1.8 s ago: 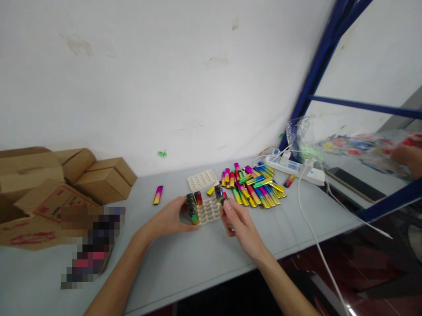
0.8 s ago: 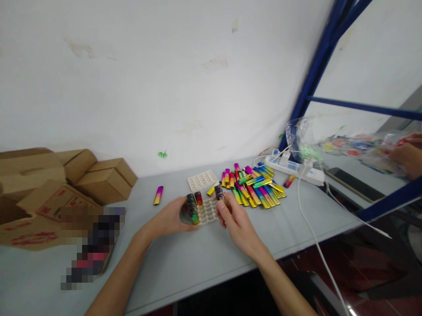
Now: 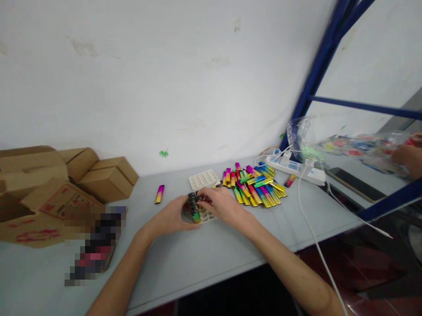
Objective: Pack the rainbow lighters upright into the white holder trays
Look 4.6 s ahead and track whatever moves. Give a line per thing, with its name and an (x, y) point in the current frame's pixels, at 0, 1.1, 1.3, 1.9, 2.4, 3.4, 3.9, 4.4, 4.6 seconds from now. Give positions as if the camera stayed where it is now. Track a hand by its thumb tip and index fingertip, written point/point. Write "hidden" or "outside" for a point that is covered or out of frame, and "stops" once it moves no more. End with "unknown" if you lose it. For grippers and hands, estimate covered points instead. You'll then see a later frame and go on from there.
magenta and gold lighter: hidden hidden hidden (243, 188) (238, 190) (225, 212) (229, 209) (234, 197) (231, 200)
right hand: (198, 204)/(196, 199) (233, 186)/(230, 185) (241, 186)/(241, 185) (238, 191)/(240, 192) (233, 192)/(232, 191) (224, 196)/(226, 223) (227, 195)/(229, 218) (232, 199)/(226, 197) (227, 199)/(228, 193)

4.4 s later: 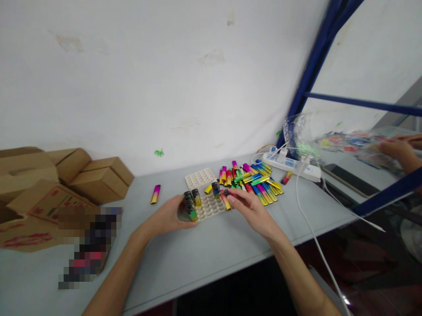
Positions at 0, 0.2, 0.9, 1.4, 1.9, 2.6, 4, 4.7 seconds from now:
magenta and gold lighter: (230, 196) (227, 198) (223, 201) (223, 201) (221, 201) (221, 200) (220, 196) (220, 196)
magenta and gold lighter: (156, 194) (156, 194) (156, 194) (156, 194) (156, 194) (156, 194) (161, 186) (220, 199)
left hand: (196, 223)/(194, 202) (196, 224)/(195, 202) (196, 224)/(194, 202) (196, 224)/(194, 203) (196, 224)/(194, 202) (196, 225)/(195, 202) (165, 180)/(162, 177) (218, 202)/(225, 188)
right hand: (228, 198)/(222, 196) (223, 198)/(224, 191) (219, 203)/(218, 197) (220, 200)/(218, 195) (217, 201)/(216, 198) (218, 203)/(217, 196) (233, 193)/(228, 188) (225, 198)/(210, 197)

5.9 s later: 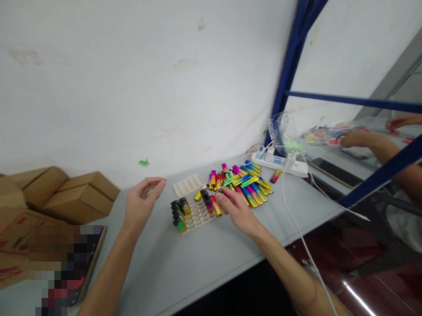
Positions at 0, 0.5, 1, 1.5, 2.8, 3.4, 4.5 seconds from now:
magenta and gold lighter: (222, 197) (225, 198) (217, 200) (211, 208) stops
red and gold lighter: (216, 205) (216, 205) (216, 205) hidden (216, 207) (219, 199) (234, 199)
left hand: (167, 182)/(165, 182) (173, 193)/(170, 195) (178, 195)/(175, 198) (179, 197)/(178, 200) (179, 237)/(183, 200) (186, 235)/(189, 203) (186, 234)/(188, 204)
right hand: (215, 193)/(222, 205) (218, 191)/(222, 201) (217, 196)/(212, 197) (212, 210)/(210, 200) (220, 210)/(216, 211) (224, 204)/(219, 195) (221, 194)/(232, 208)

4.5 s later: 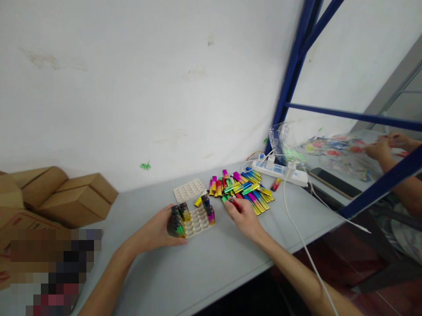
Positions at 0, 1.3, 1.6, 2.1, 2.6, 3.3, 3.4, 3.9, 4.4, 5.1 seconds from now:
red and gold lighter: (235, 205) (189, 213) (188, 216) stops
left hand: (185, 241)/(188, 209) (186, 243)/(187, 214) (186, 243)/(189, 212) (186, 242)/(188, 211) (186, 244)/(189, 207) (115, 219)/(110, 211) (118, 221)/(108, 214) (136, 196)/(142, 192) (160, 206)/(167, 206) (181, 249)/(186, 212)
right hand: (223, 200)/(234, 215) (188, 220)/(185, 215) (186, 216)/(185, 212) (188, 213)/(183, 210) (215, 197)/(214, 195) (239, 191)/(235, 191) (238, 191)/(234, 191) (237, 197)/(233, 196) (234, 208)/(235, 203) (209, 198)/(202, 195)

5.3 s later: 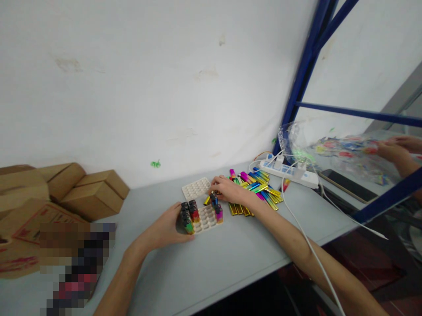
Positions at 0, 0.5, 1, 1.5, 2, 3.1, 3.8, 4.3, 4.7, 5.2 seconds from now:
yellow-gold lighter: (208, 199) (219, 177) (227, 204) (232, 206) (234, 207) (197, 220) stops
right hand: (215, 196)/(208, 194) (221, 180)/(219, 175) (225, 197)/(221, 200) (224, 205)/(228, 219) (223, 207)/(236, 218) (195, 224)/(196, 217) (195, 222)/(194, 217) (193, 221)/(195, 214) (228, 189)/(225, 190) (236, 190)/(231, 188)

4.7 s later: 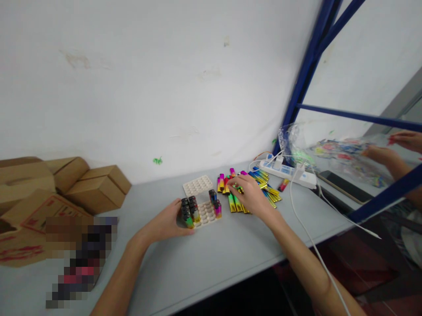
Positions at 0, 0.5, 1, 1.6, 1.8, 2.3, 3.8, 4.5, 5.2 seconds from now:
green and gold lighter: hidden (236, 186) (226, 195) (221, 213) (221, 212) (207, 215) (196, 219) stops
right hand: (228, 187)/(226, 188) (236, 188)/(231, 187) (220, 200)/(215, 192) (216, 198)/(221, 223) (217, 197)/(219, 222) (201, 226)/(198, 213) (230, 201)/(230, 198) (231, 202)/(234, 206) (228, 198)/(232, 216)

